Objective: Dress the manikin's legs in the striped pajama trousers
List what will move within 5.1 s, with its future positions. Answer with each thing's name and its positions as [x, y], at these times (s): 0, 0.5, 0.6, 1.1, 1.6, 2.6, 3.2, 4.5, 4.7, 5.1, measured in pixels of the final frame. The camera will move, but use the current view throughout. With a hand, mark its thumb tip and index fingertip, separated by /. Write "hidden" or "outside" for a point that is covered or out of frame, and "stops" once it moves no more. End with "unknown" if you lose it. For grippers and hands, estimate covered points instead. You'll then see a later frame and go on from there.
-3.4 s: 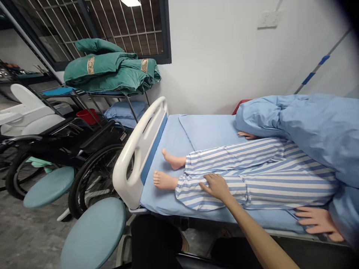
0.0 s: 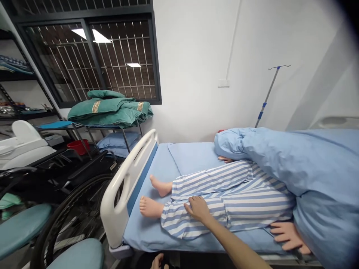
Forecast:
manikin's left leg in striped pajamas: [218, 212] [218, 212] [218, 212] [218, 212] [218, 212] [218, 214] [220, 203] [213, 207] [212, 208] [219, 197]
right hand: [186, 204]/[191, 203] [187, 204]/[191, 203] [187, 204]/[191, 203] [187, 205]/[191, 204] [187, 204]/[191, 204] [160, 224]/[161, 207] [158, 208]/[164, 193] [161, 215]/[163, 203] [163, 214]/[163, 202] [161, 202]/[163, 188]

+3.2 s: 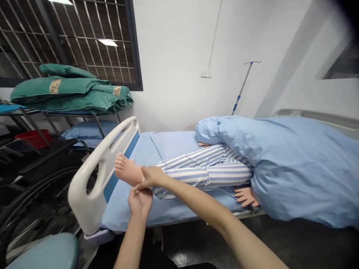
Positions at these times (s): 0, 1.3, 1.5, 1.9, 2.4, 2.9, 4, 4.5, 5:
manikin's left leg in striped pajamas: [196, 177] [190, 184] [190, 184] [195, 172] [219, 147] [203, 165] [193, 185] [194, 168] [191, 172]
left hand: [139, 186]/[141, 186] [142, 200]/[140, 198] unknown
right hand: [138, 187]/[144, 174] [142, 198]/[144, 186] [144, 196]/[144, 186] [140, 182]/[143, 169] [180, 113]/[175, 106] [144, 164]/[147, 151] [143, 201]/[143, 192] unknown

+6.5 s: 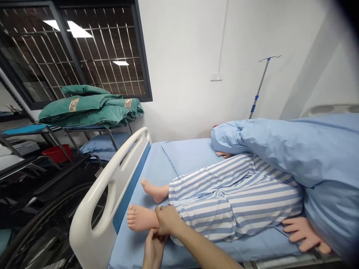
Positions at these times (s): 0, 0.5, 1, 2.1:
left hand: [159, 227]/[158, 229] [152, 230]/[150, 228] [159, 229]/[140, 219] [183, 187]/[181, 176]
right hand: [156, 233]/[158, 214] [155, 214]/[153, 209] [159, 198]/[159, 188] [206, 190]/[203, 191]

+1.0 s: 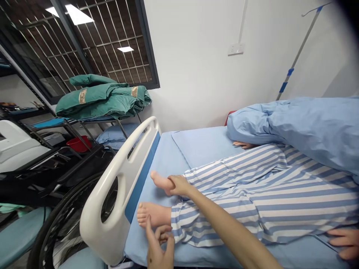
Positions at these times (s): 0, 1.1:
left hand: [171, 231]/[150, 216] [196, 182]/[194, 169]
right hand: [170, 193]/[170, 182] [223, 186]/[219, 187]

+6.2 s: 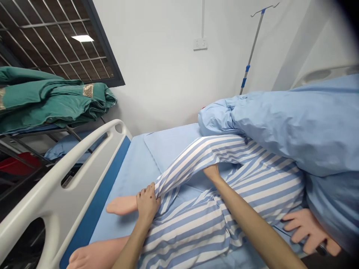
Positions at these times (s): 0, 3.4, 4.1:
manikin's left leg in striped pajamas: [205, 228] [209, 229] [210, 222]
manikin's right leg in striped pajamas: [202, 152] [196, 173] [196, 173]
left hand: [156, 197]/[154, 185] [149, 264]/[154, 229] [130, 248]/[141, 228]

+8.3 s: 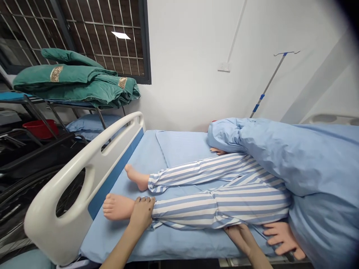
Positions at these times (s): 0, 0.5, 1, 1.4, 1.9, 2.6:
manikin's left leg in striped pajamas: [205, 209] [205, 211] [206, 216] [216, 202] [227, 190] [216, 197]
left hand: [147, 214]/[154, 201] [148, 216]/[153, 202] [149, 224]/[154, 206] [155, 213]/[161, 196] [180, 201]/[183, 189] [161, 208]/[168, 191]

